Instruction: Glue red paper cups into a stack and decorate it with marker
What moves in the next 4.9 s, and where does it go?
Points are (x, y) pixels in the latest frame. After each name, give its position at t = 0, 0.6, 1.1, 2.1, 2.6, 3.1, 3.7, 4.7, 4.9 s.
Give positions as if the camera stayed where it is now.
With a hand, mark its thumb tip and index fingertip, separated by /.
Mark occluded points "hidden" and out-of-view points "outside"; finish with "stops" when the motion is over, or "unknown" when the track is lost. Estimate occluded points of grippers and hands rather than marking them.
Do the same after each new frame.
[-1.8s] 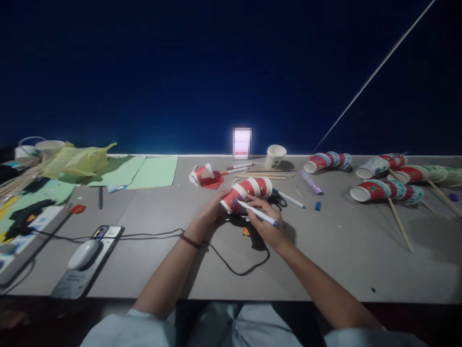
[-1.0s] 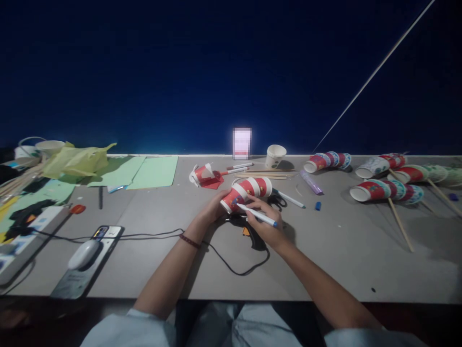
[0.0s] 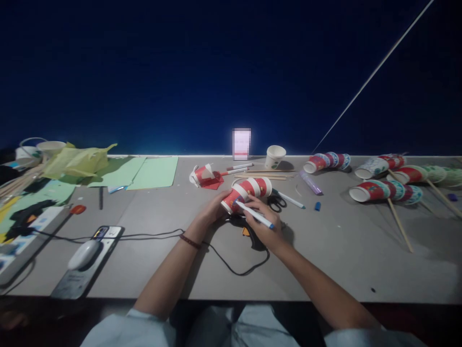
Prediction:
white marker with blue end: (255, 214) (257, 212) (263, 210) (264, 212) (259, 214) stops
right hand: (247, 211)/(243, 208) (249, 209)/(247, 205) (254, 206)/(253, 201) (254, 208)/(253, 202) (251, 209)/(249, 205) stops

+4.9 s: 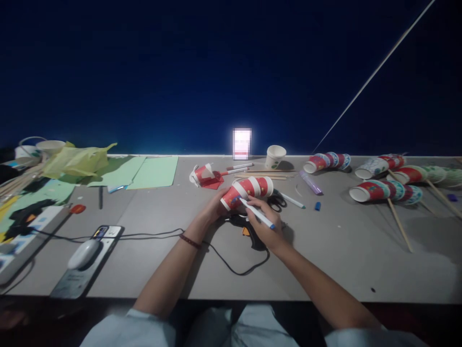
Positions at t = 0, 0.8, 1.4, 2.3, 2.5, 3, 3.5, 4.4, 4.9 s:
stack of red paper cups: (246, 189) (246, 189) (240, 181) (240, 183) (240, 182) (229, 181) (234, 183) (237, 201) (234, 227)
white marker with blue end: (258, 213) (260, 212) (270, 212) (263, 211) (262, 211) (263, 207) (270, 202) (276, 198) (274, 199)
left hand: (231, 186)/(239, 192) (230, 184)/(241, 191) (224, 182)/(232, 184) (223, 181)/(231, 185) (224, 183)/(231, 184) (235, 194)/(231, 184) (240, 201)/(239, 188) (233, 198)/(238, 186) (232, 193)/(249, 204)
right hand: (250, 209)/(247, 204) (252, 208)/(250, 203) (261, 208)/(260, 201) (255, 209)/(251, 200) (256, 210)/(249, 201) (249, 209)/(255, 197) (254, 204)/(264, 191) (270, 193)/(270, 190) (264, 196)/(265, 191)

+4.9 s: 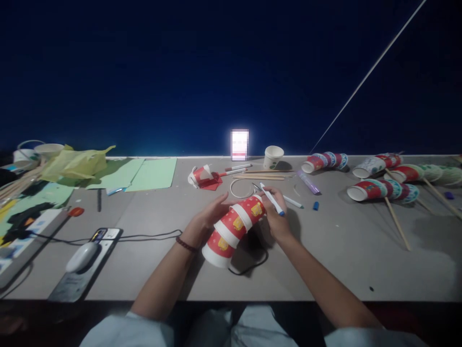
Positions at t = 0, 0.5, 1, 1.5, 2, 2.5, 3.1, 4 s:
stack of red paper cups: (232, 227) (200, 212) (168, 196) (160, 202) (168, 204) (215, 214) (238, 224) (237, 229)
white marker with blue end: (272, 200) (257, 207) (262, 229) (249, 208) (229, 184) (280, 197) (286, 213) (288, 219)
black hot glue gun: (246, 227) (246, 227) (246, 227) (238, 219) (217, 189) stops
right hand: (262, 196)/(264, 191) (248, 217)/(249, 198) (253, 250)/(251, 220) (243, 223)/(242, 206) (220, 195)/(222, 180) (278, 189)/(267, 183) (270, 208)/(272, 208) (271, 212)/(272, 212)

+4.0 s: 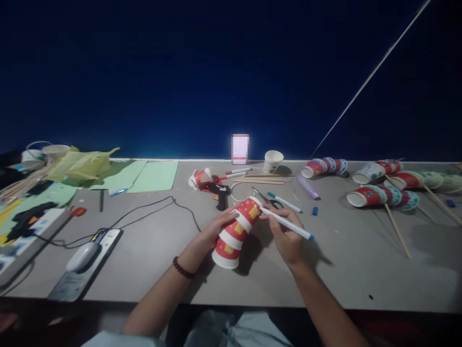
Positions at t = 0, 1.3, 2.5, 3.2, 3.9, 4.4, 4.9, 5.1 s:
right hand: (270, 215)/(270, 216) (265, 218)/(263, 219) (265, 219)/(263, 221) (268, 218)/(267, 217) (272, 215)/(274, 218) (272, 217)/(272, 219) (265, 223)/(264, 225) (264, 224)/(261, 226)

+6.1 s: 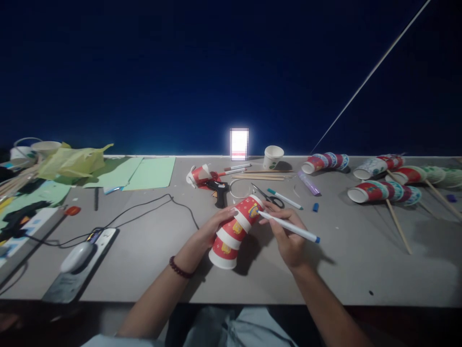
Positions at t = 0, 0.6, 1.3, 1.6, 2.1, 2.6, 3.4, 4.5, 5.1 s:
right hand: (271, 217)/(271, 219) (263, 221)/(262, 224) (267, 219)/(267, 220) (264, 220)/(264, 221) (267, 218)/(266, 219) (269, 217)/(268, 217) (269, 217)/(266, 217) (265, 218)/(263, 220) (265, 219)/(264, 222)

